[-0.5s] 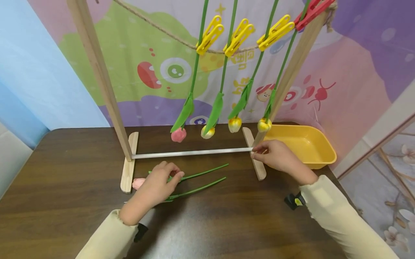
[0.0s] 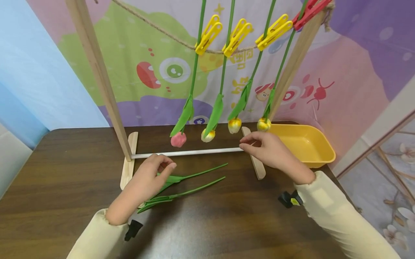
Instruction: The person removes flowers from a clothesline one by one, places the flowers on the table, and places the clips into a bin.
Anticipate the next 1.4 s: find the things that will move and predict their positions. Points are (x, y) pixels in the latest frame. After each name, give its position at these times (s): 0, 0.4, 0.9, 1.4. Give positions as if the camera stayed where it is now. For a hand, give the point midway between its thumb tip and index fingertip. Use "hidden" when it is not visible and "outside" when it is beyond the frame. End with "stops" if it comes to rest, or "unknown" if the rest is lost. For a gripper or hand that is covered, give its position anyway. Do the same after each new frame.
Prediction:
left hand: (175, 164) (171, 152) (168, 130) (177, 116)
right hand: (237, 144) (230, 134) (224, 108) (228, 87)

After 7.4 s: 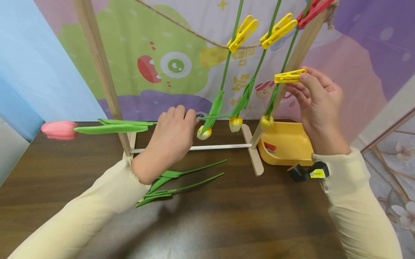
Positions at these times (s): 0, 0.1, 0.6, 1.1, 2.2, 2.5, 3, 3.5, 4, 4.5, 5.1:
pink tulip: (143, 124) (143, 125) (140, 134) (139, 141) (150, 166) (153, 172) (159, 180) (160, 184) stops
yellow clothespin: (290, 76) (292, 79) (298, 95) (297, 109) (292, 126) (288, 131) (283, 135) (275, 139) (271, 142) (270, 143) (267, 137)
left hand: (191, 122) (191, 124) (189, 132) (187, 138) (188, 160) (190, 166) (191, 174) (192, 178) stops
right hand: (293, 73) (295, 76) (299, 93) (297, 105) (291, 123) (287, 129) (282, 135) (275, 137) (271, 140) (269, 144) (269, 144)

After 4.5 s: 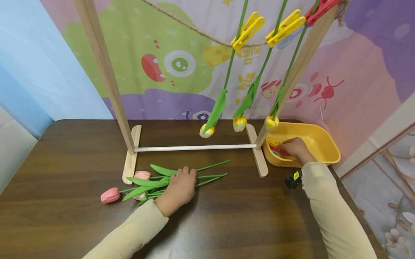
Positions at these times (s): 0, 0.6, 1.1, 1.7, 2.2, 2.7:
left hand: (194, 177) (193, 178) (192, 176) (190, 172) (189, 154) (194, 128)
right hand: (275, 145) (274, 145) (272, 142) (262, 145) (253, 140) (251, 107)

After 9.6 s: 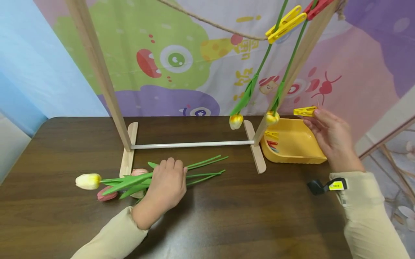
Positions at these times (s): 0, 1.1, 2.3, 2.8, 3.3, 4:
cream and yellow tulip: (148, 176) (157, 181) (157, 177) (154, 176) stops
yellow clothespin: (305, 112) (291, 132) (276, 143) (274, 144) (273, 141) (273, 141)
left hand: (181, 171) (184, 177) (186, 175) (188, 174) (188, 171) (188, 161)
right hand: (306, 110) (291, 129) (275, 138) (274, 139) (274, 142) (275, 130)

